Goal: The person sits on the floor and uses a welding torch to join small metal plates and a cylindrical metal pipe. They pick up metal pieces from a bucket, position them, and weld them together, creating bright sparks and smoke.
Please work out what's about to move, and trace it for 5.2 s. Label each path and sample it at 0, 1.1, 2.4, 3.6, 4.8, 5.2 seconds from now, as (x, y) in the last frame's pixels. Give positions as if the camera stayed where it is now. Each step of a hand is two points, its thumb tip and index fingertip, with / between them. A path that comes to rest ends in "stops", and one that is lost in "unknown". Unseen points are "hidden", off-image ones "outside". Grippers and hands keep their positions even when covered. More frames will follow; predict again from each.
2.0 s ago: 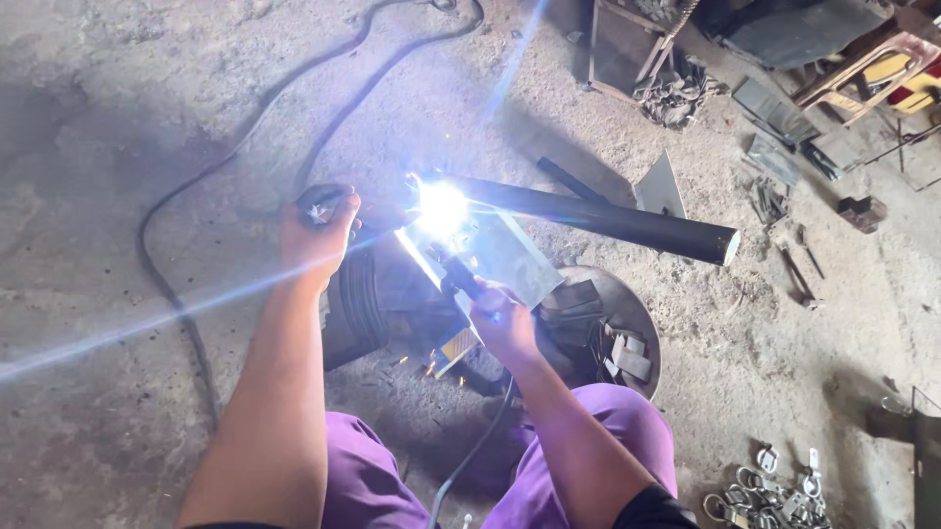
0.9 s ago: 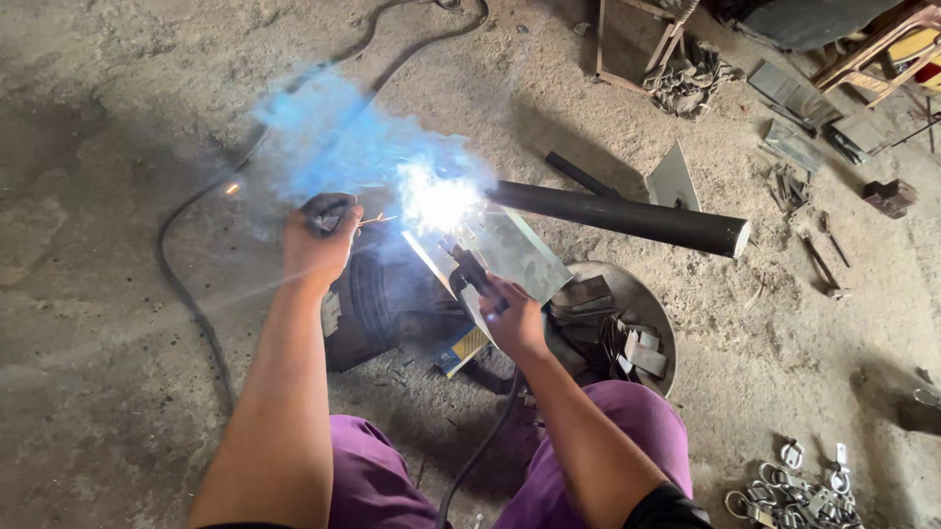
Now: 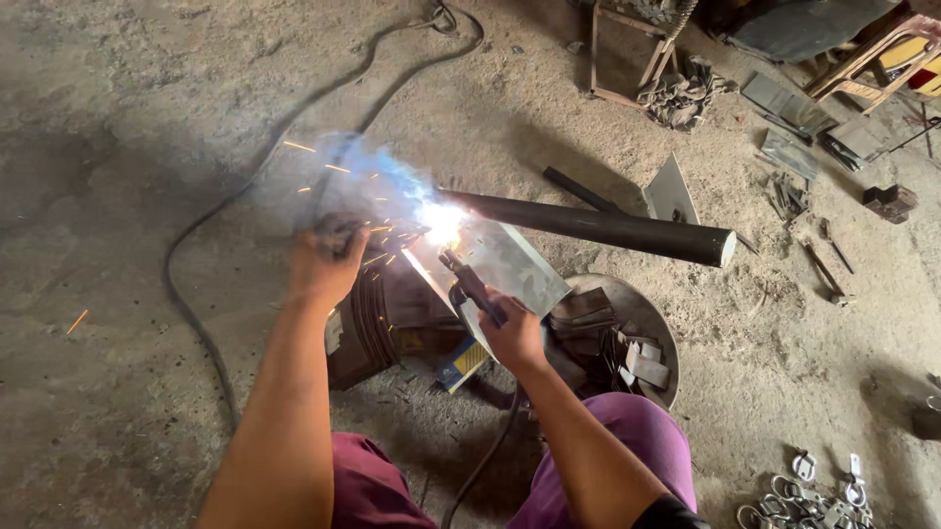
black welding electrode holder: (473, 288) (470, 290) (445, 306) (452, 304) (503, 306) (447, 328)
left hand: (365, 231)/(361, 223) (374, 242)/(371, 231) (402, 238)/(399, 225) (399, 252)/(393, 239) (386, 251)/(380, 239) (374, 248)/(371, 233)
right hand: (484, 312)/(489, 296) (480, 316)/(485, 291) (457, 329)/(461, 301) (462, 326)/(469, 301) (511, 316)/(497, 317) (471, 349)/(463, 326)

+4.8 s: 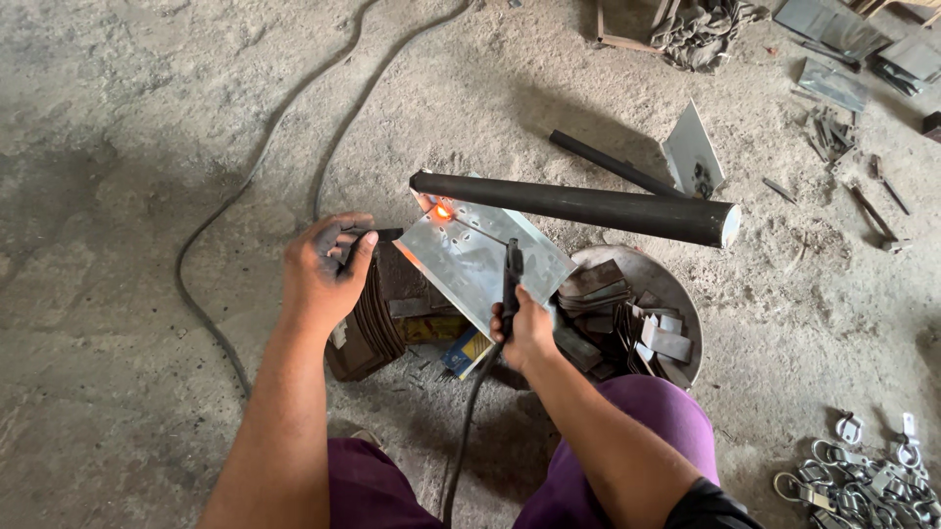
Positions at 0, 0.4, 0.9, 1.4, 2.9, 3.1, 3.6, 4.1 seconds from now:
black welding electrode holder: (512, 276) (452, 303) (467, 279) (505, 276) (467, 291) (472, 296) (467, 287) (458, 290)
right hand: (520, 285)/(507, 287) (478, 323)/(467, 301) (483, 307)/(488, 279) (521, 289)/(512, 291) (483, 317)/(490, 291) (484, 317)/(485, 302) (485, 316)/(492, 291) (478, 317)/(485, 290)

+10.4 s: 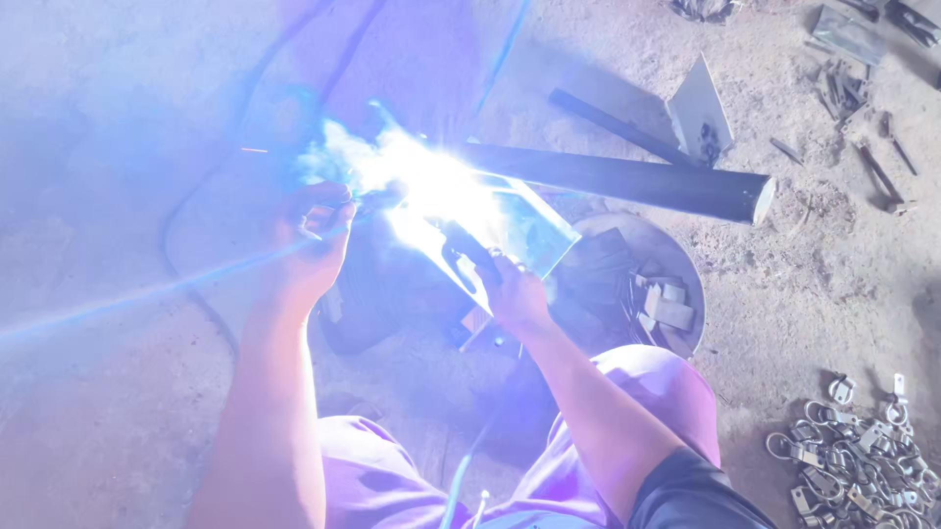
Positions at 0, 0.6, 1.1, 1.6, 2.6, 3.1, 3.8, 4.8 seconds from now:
black welding electrode holder: (469, 250) (508, 239) (622, 234) (592, 203) (517, 237) (521, 255) (519, 238) (519, 244)
metal pipe with welded plate: (550, 169) (519, 167) (514, 132) (389, 167) (372, 223) (365, 220) (385, 248) (362, 230)
left hand: (349, 207)/(343, 191) (507, 192)/(540, 118) (525, 166)/(545, 126) (357, 131)/(329, 140) (317, 224)/(285, 214) (315, 214)/(298, 207) (426, 246)/(407, 231) (401, 231)/(379, 212)
right hand: (479, 267)/(486, 245) (521, 257)/(514, 258) (627, 245)/(606, 250) (590, 233)/(594, 216) (520, 261)/(533, 250) stops

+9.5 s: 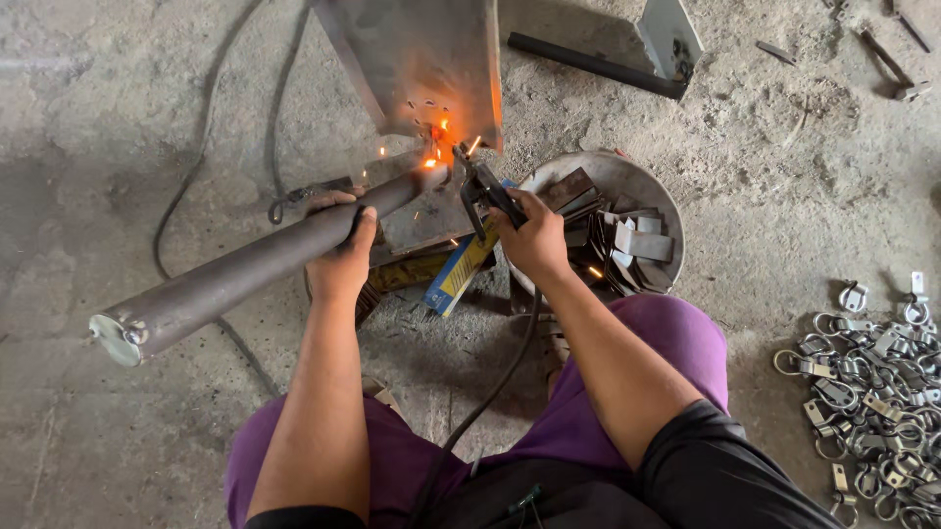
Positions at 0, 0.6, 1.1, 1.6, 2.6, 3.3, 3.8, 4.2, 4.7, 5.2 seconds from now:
black welding electrode holder: (488, 190) (485, 192) (488, 191) (487, 195) (486, 199) (483, 199) (479, 198) (481, 206) stops
metal pipe with welded plate: (332, 225) (328, 227) (329, 224) (324, 222) (325, 213) (321, 204) (319, 202) (316, 201) (319, 196) (325, 190)
left hand: (370, 214)/(347, 203) (372, 211)/(342, 199) (373, 210)/(353, 199) (370, 205)/(341, 193) (371, 195)/(344, 183) (367, 184)/(343, 177) (366, 181)/(341, 174) (363, 178)/(338, 173) (367, 169)/(347, 168) (373, 167)/(348, 166)
right hand: (493, 212)/(509, 190) (487, 210)/(502, 189) (488, 209)/(502, 185) (487, 208)/(502, 188) (487, 214)/(501, 193) (484, 217)/(496, 202) (483, 222)/(496, 211) (480, 224)/(492, 207) (477, 225)/(491, 212) (470, 230)/(487, 215)

